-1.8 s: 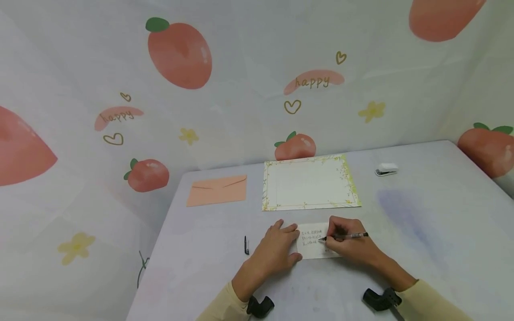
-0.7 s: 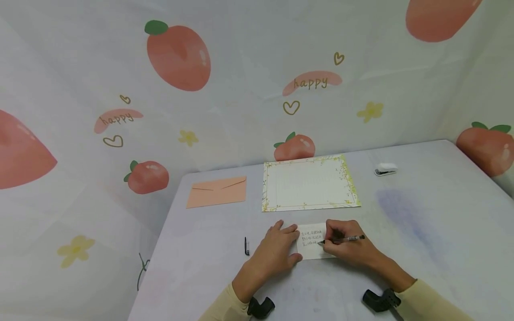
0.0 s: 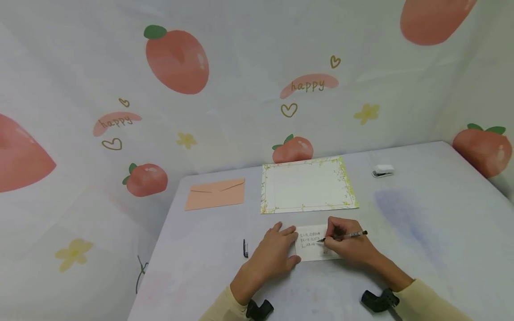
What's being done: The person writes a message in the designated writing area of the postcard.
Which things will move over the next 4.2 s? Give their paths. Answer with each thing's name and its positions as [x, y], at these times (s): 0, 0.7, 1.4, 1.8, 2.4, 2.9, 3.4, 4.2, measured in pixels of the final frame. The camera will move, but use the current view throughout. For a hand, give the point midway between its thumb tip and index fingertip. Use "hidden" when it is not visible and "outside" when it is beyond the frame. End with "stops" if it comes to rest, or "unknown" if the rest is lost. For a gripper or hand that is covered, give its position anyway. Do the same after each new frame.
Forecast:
black and clear pen: [344, 236] [348, 228] [371, 229] [383, 229] [404, 236] [402, 240] [397, 241] [392, 241]
left hand: [297, 248] [295, 246] [288, 242] [279, 237] [237, 234] [229, 247] [239, 254] [245, 257]
right hand: [327, 242] [331, 233] [352, 232] [363, 233] [385, 238] [385, 242] [379, 243] [375, 244]

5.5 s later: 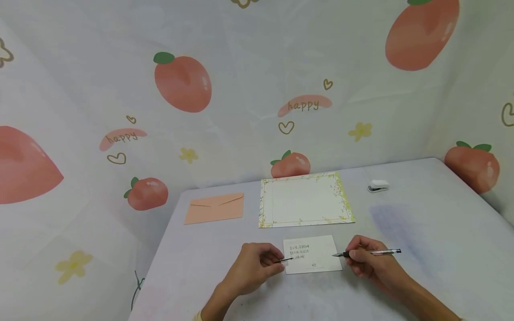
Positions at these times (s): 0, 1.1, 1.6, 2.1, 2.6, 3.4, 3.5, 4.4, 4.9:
black and clear pen: [367, 253] [346, 258] [343, 259] [338, 262] [335, 265] [332, 267] [332, 267] [325, 271] [321, 272]
pen cap with black clip: [284, 259] [305, 262] [307, 263] [310, 266] [309, 268] [306, 270] [306, 270] [299, 266] [297, 254]
left hand: [282, 268] [303, 270] [306, 270] [309, 273] [307, 275] [304, 277] [304, 277] [296, 270] [295, 253]
right hand: [350, 256] [332, 261] [329, 263] [326, 268] [323, 272] [319, 273] [319, 274] [333, 275] [331, 281]

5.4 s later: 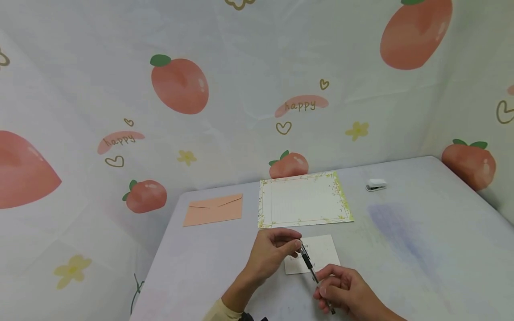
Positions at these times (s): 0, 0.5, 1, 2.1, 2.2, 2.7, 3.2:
black and clear pen: [316, 277] [316, 283] [315, 283] [329, 265] [334, 260] [353, 251] hidden
pen cap with black clip: [303, 249] [308, 250] [308, 250] [317, 235] [322, 231] [343, 223] hidden
left hand: [300, 243] [307, 245] [307, 247] [289, 257] [284, 257] [266, 261] unknown
right hand: [319, 287] [317, 290] [315, 289] [327, 271] [332, 267] [352, 256] unknown

